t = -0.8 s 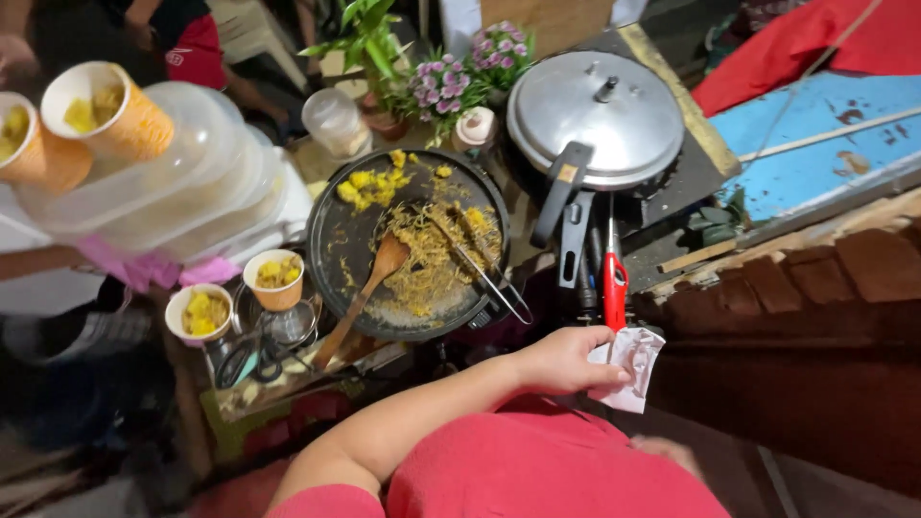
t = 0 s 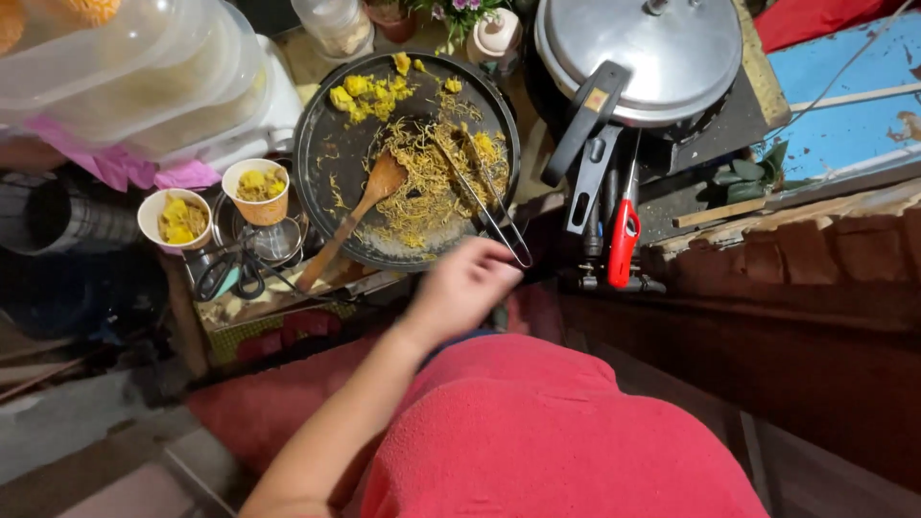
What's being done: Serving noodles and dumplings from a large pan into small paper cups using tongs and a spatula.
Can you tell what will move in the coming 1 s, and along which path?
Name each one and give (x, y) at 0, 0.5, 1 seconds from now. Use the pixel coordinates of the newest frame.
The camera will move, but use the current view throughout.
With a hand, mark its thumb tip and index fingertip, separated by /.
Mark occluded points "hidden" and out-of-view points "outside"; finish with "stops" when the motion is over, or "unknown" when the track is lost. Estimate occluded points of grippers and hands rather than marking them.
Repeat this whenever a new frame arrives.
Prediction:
left hand: (513, 273)/(511, 257) (333, 272)/(302, 250) (334, 260)/(317, 249)
right hand: (657, 390)/(659, 392) (729, 462)/(729, 466) (673, 472)/(675, 481)

